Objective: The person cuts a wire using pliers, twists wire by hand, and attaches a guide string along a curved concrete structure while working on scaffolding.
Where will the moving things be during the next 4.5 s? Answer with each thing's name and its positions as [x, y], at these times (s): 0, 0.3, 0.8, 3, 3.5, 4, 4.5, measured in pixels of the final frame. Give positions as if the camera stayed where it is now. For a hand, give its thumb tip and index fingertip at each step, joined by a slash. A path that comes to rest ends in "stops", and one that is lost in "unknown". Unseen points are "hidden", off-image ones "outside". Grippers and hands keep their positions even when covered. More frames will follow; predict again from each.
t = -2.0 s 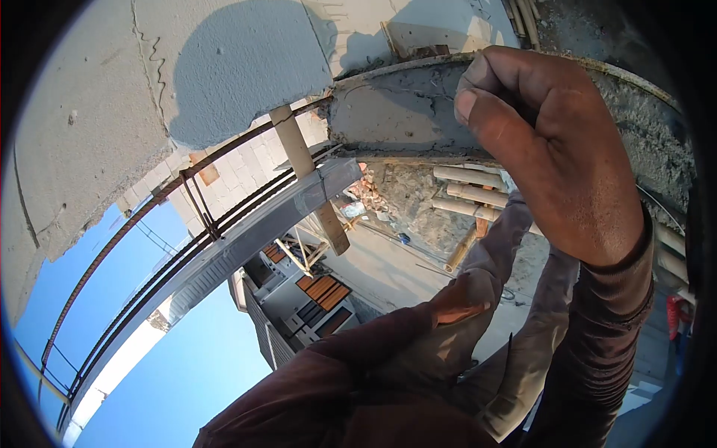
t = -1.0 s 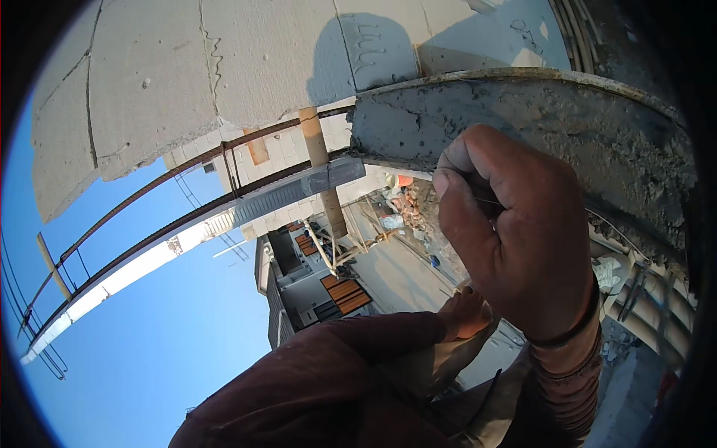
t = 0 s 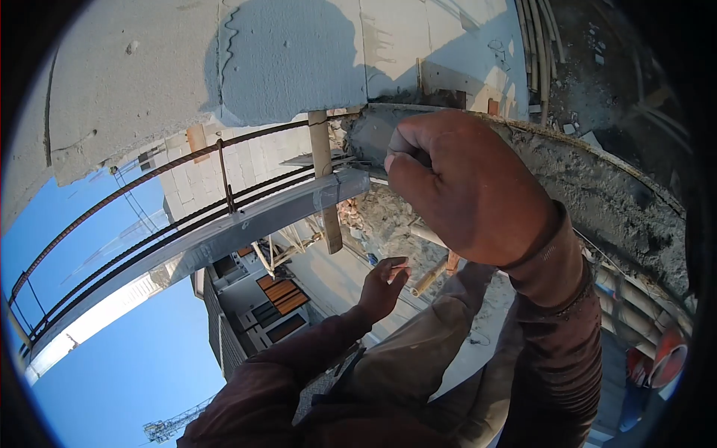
thin white guide string: [394, 179] [340, 193] [336, 189] hidden hidden hidden [519, 268]
left hand: [408, 273]/[404, 264] [306, 231]/[317, 225] [291, 236]/[298, 231] unknown
right hand: [400, 162]/[417, 168] [352, 159]/[374, 160] [334, 164]/[347, 162] unknown

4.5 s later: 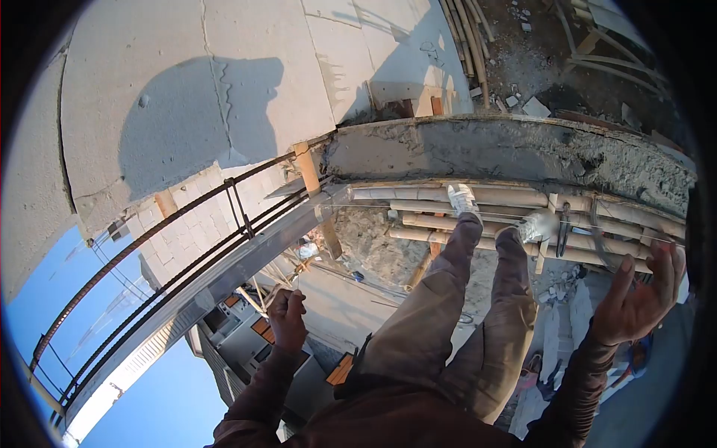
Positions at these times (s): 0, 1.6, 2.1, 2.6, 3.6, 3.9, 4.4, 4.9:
thin white guide string: [482, 213] hidden hidden [345, 284] [337, 227] [356, 270] [384, 261] [360, 224]

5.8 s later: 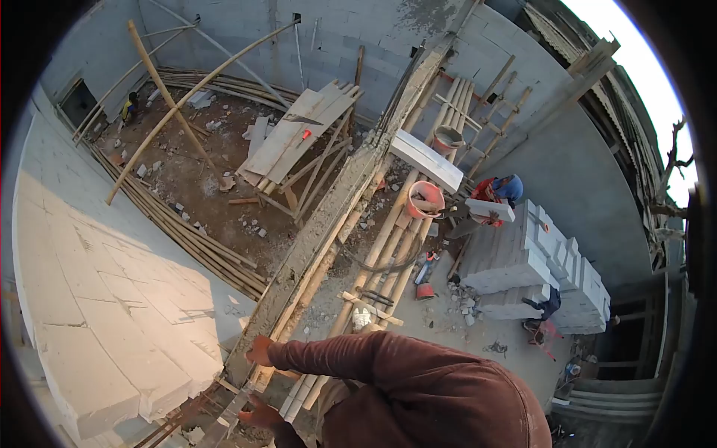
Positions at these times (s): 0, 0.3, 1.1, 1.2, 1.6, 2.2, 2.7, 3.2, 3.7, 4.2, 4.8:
thin white guide string: [251, 370] [252, 372] [227, 377] [228, 376] [228, 381] [228, 389] [228, 394] [234, 396] [235, 395] [233, 390] [259, 390]
right hand: [246, 357]/[253, 362] [248, 360]/[252, 361] [221, 348]/[223, 357] [220, 349]/[221, 358] [211, 366]/[213, 368] [223, 384]/[223, 387] [226, 391]/[225, 392] [233, 394]/[232, 396] [234, 392]/[231, 392] [231, 390]/[230, 388] [260, 391]/[265, 392]

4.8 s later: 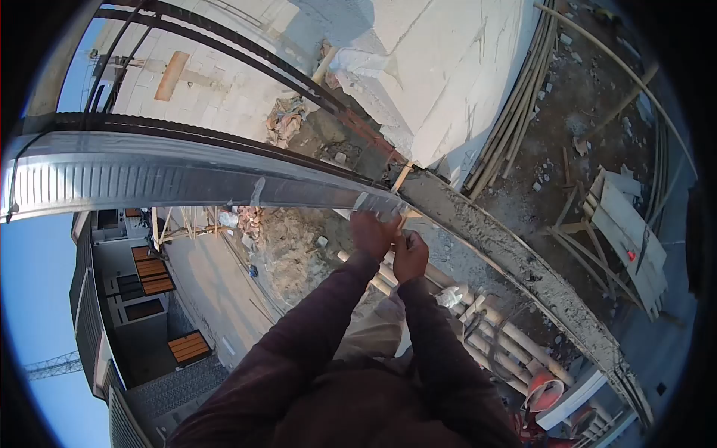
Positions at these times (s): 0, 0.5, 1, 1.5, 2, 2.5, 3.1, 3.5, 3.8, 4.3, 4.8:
thin white guide string: [400, 227] [389, 220] [400, 214] [423, 186] [422, 187] [421, 179] [389, 187] [444, 207] [461, 215] [486, 218] [528, 232]
left hand: [398, 217]/[386, 210] [394, 213]/[379, 204] [398, 215]/[386, 200] [396, 213]/[379, 202] [394, 212]/[377, 200] [393, 210]/[376, 194] [397, 213]/[382, 204] [401, 212]/[379, 200] [391, 207]/[377, 194] [381, 201]/[377, 197] [416, 209]/[411, 204]
right hand: [400, 230]/[397, 234] [377, 227]/[369, 225] [409, 224]/[413, 225] [406, 194]/[414, 185] [401, 192]/[406, 190] [397, 191]/[394, 186] [393, 192]/[396, 188] [394, 193]/[395, 186] [396, 214]/[399, 203] [390, 211]/[398, 197] [387, 208]/[403, 179]

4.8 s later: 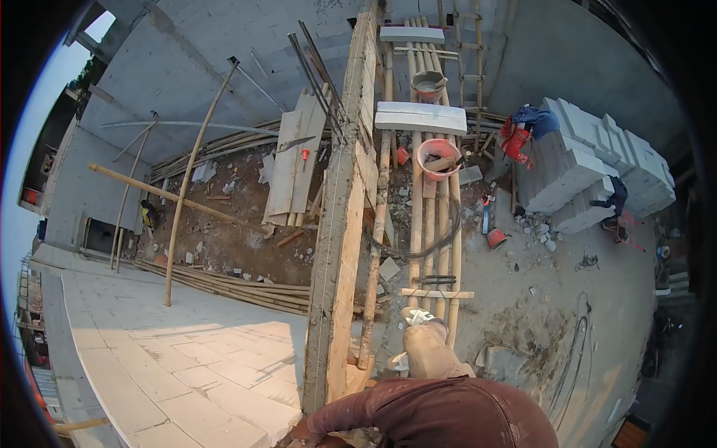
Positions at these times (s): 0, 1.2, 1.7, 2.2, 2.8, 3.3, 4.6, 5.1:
thin white guide string: [319, 302] [323, 255] stops
left hand: [313, 419]/[313, 422] [313, 410]/[312, 412] [319, 414]/[319, 417] [340, 427]/[341, 429] [366, 388]/[363, 391] [371, 268]/[370, 276] [396, 207]/[395, 217] [398, 196]/[398, 206]
right hand: [312, 441]/[292, 435] [363, 366]/[345, 349] [442, 328]/[443, 317] [426, 345]/[437, 335] [471, 292]/[481, 295] [508, 247]/[513, 250] [476, 149]/[472, 167] [454, 148]/[454, 152]

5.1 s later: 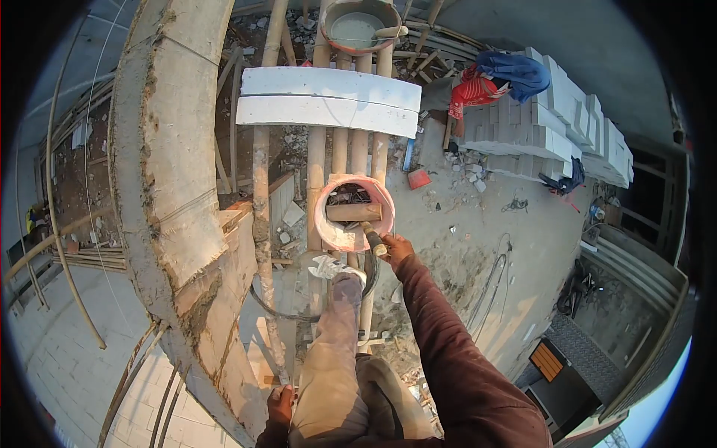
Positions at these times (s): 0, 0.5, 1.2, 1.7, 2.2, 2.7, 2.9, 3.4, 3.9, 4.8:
red bucket with tools: [354, 213] [379, 227] [504, 298] [487, 278] [525, 190] [540, 115] [543, 53] hidden hidden hidden
left hand: [289, 387]/[291, 388] [273, 388]/[276, 387] [240, 374]/[242, 361] [189, 76]/[186, 97] unknown
right hand: [386, 228]/[383, 233] [414, 224]/[406, 235] [547, 307]/[530, 310] [540, 291]/[521, 291] [583, 211]/[567, 220] [587, 102]/[571, 116] [594, 57]/[583, 60] unknown

